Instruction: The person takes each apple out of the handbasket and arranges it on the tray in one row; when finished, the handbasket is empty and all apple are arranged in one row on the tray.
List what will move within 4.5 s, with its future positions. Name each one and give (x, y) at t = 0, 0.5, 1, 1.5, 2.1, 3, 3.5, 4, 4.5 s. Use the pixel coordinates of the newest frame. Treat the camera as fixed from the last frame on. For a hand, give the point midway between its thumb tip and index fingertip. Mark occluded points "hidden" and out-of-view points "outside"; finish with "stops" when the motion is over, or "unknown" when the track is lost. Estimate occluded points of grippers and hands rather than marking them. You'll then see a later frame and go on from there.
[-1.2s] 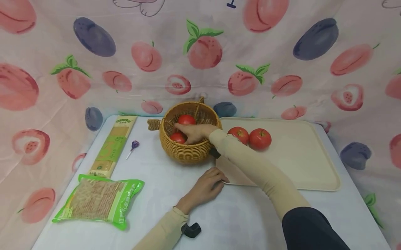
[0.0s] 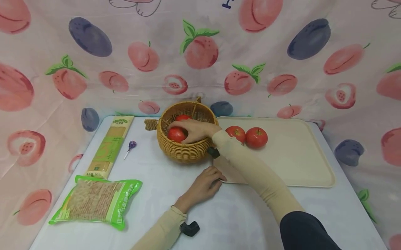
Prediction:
red apple: (177, 135) (182, 131) (184, 129) (189, 126) (200, 123) (213, 128) (223, 133) (230, 139) (236, 139)
right hand: (176, 136) (180, 130) (183, 127) (188, 124) (200, 120) (215, 125) (223, 130) (229, 136) (235, 136)

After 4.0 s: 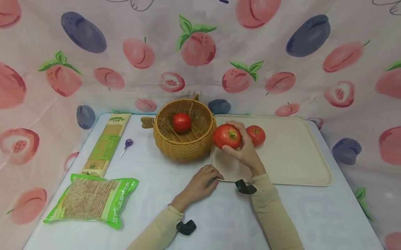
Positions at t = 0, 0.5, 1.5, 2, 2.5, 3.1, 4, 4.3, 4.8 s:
red apple: (227, 138) (233, 138) (251, 132) (261, 130) (268, 131) (273, 131) (278, 134) stops
right hand: (226, 135) (232, 135) (250, 127) (261, 126) (268, 126) (275, 126) (280, 129) stops

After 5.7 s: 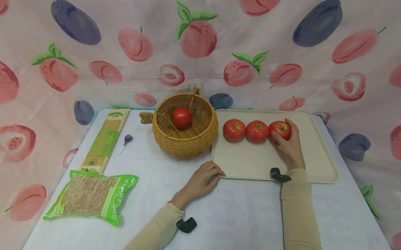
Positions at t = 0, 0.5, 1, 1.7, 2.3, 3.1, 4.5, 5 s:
right hand: (281, 125) (284, 123) (288, 120) (264, 119) (231, 124) (204, 115) (183, 122) (179, 119)

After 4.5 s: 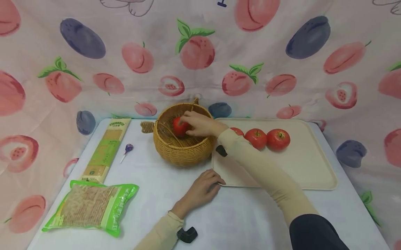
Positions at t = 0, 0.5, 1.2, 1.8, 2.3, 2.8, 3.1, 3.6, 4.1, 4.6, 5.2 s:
red apple: (181, 126) (180, 128) (184, 135) (186, 138) (183, 135) (183, 131) (186, 128) (188, 125) (194, 121) (204, 119) (218, 116)
right hand: (183, 129) (179, 127) (181, 135) (182, 140) (180, 138) (180, 134) (182, 131) (185, 127) (191, 124) (202, 120) (215, 117)

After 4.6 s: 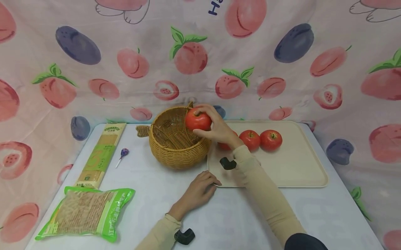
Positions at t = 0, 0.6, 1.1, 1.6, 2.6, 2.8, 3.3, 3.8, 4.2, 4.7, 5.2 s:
red apple: (198, 121) (212, 118) (220, 118) (230, 119) (244, 130) (246, 133) (257, 132) (269, 133) (274, 134) (279, 132) (287, 133)
right hand: (196, 123) (209, 119) (217, 119) (227, 118) (242, 128) (245, 129) (255, 128) (267, 128) (272, 129) (276, 128) (285, 129)

